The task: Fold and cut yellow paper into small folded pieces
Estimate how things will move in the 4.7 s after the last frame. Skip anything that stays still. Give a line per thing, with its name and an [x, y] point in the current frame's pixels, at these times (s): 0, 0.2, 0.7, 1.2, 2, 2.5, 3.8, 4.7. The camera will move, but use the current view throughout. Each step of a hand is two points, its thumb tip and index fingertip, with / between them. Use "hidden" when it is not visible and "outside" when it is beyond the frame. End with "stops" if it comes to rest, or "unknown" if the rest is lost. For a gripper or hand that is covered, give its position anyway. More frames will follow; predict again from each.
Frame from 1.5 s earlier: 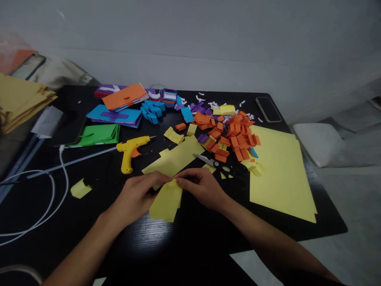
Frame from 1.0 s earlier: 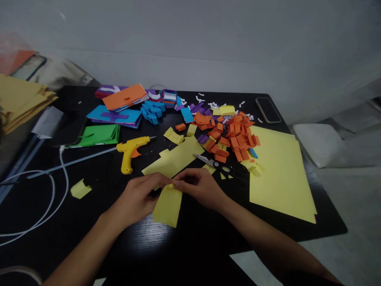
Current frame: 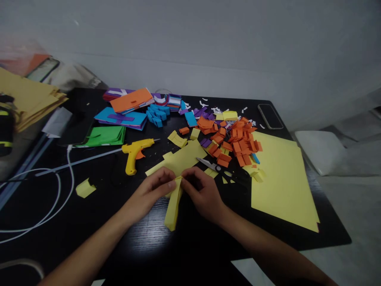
folded yellow paper piece with a narrow tab: [174, 203] [176, 203] [176, 200] [172, 198] [170, 183] [170, 181] [174, 200] [170, 197]
left hand: [177, 180]/[175, 183] [181, 184]/[179, 184] [184, 186]/[181, 187] [182, 182]/[179, 185] [178, 183]/[174, 171] [170, 183]/[179, 171] [175, 184]/[174, 178] [174, 182]/[172, 183]
right hand: [180, 180]/[179, 179] [182, 181]/[176, 180] [184, 183]/[179, 182] [181, 181]/[179, 178] [179, 178]/[183, 176] [181, 177]/[182, 173] [181, 183]/[178, 180] [178, 188]/[176, 180]

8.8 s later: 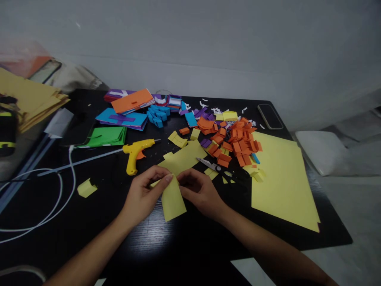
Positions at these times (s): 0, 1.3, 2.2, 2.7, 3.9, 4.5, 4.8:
folded yellow paper piece with a narrow tab: [172, 197] [174, 195] [172, 201] [173, 205] [184, 202] [183, 202] [179, 197]
left hand: [172, 176]/[172, 179] [168, 189]/[173, 186] [165, 192]/[168, 192] [170, 201]/[172, 196] [166, 192]/[172, 194] [170, 189]/[179, 187] [170, 188]/[175, 184]
right hand: [174, 189]/[177, 183] [180, 178]/[181, 177] [179, 199]/[171, 197] [178, 201]/[172, 203] [182, 202]/[186, 208] [184, 196]/[184, 204] [180, 190]/[184, 182]

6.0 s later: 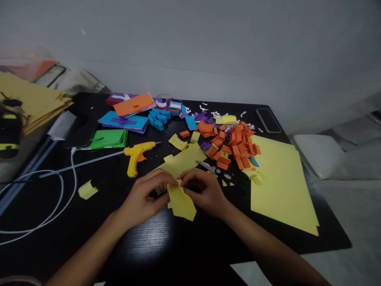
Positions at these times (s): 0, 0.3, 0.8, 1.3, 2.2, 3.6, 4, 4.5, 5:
folded yellow paper piece with a narrow tab: [180, 201] [183, 203] [182, 202] [180, 206] [182, 208] [164, 201] [168, 202] [176, 206] [174, 198]
left hand: [172, 188]/[178, 186] [172, 189]/[178, 187] [172, 190]/[179, 188] [170, 193]/[175, 192] [166, 198]/[174, 196] [173, 193]/[167, 194] [172, 195]/[171, 192] [175, 187]/[177, 186] [174, 187]/[177, 186]
right hand: [180, 190]/[181, 187] [180, 190]/[181, 188] [179, 191]/[180, 186] [181, 197]/[176, 194] [179, 204]/[181, 202] [182, 189]/[180, 191] [182, 185]/[179, 182] [182, 184]/[178, 184] [180, 188]/[178, 187]

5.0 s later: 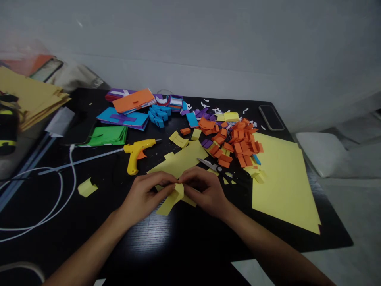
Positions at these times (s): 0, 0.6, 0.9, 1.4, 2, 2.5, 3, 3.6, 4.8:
folded yellow paper piece with a narrow tab: [175, 196] [173, 198] [175, 195] [172, 198] [182, 191] [185, 190] [181, 197] [175, 180] [178, 178]
left hand: [174, 185]/[178, 184] [175, 186]/[175, 186] [177, 187]/[176, 186] [175, 186]/[173, 184] [163, 188]/[177, 181] [175, 190]/[176, 186] [171, 198]/[174, 196] [175, 183]/[175, 183] [178, 180]/[167, 183]
right hand: [181, 186]/[179, 185] [179, 189]/[180, 190] [179, 191]/[181, 191] [178, 192]/[181, 191] [177, 196]/[180, 191] [180, 191]/[179, 189] [183, 198]/[183, 199] [177, 185]/[187, 186] [178, 185]/[189, 181]

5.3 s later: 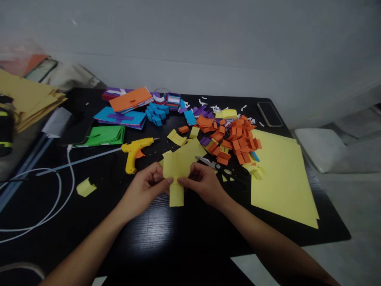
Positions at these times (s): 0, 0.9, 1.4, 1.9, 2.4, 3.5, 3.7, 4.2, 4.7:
left hand: [174, 178]/[166, 182] [176, 181]/[163, 182] [175, 182]/[164, 184] [175, 182]/[161, 185] [175, 182]/[159, 184] [177, 183]/[170, 176] [175, 180]/[172, 169] [173, 177]/[171, 167] [174, 176]/[168, 167]
right hand: [177, 181]/[188, 179] [177, 180]/[188, 180] [177, 180]/[189, 181] [174, 187]/[183, 180] [175, 187]/[183, 180] [175, 186]/[179, 176] [176, 185]/[182, 173] [176, 184]/[182, 172] [179, 177]/[182, 167]

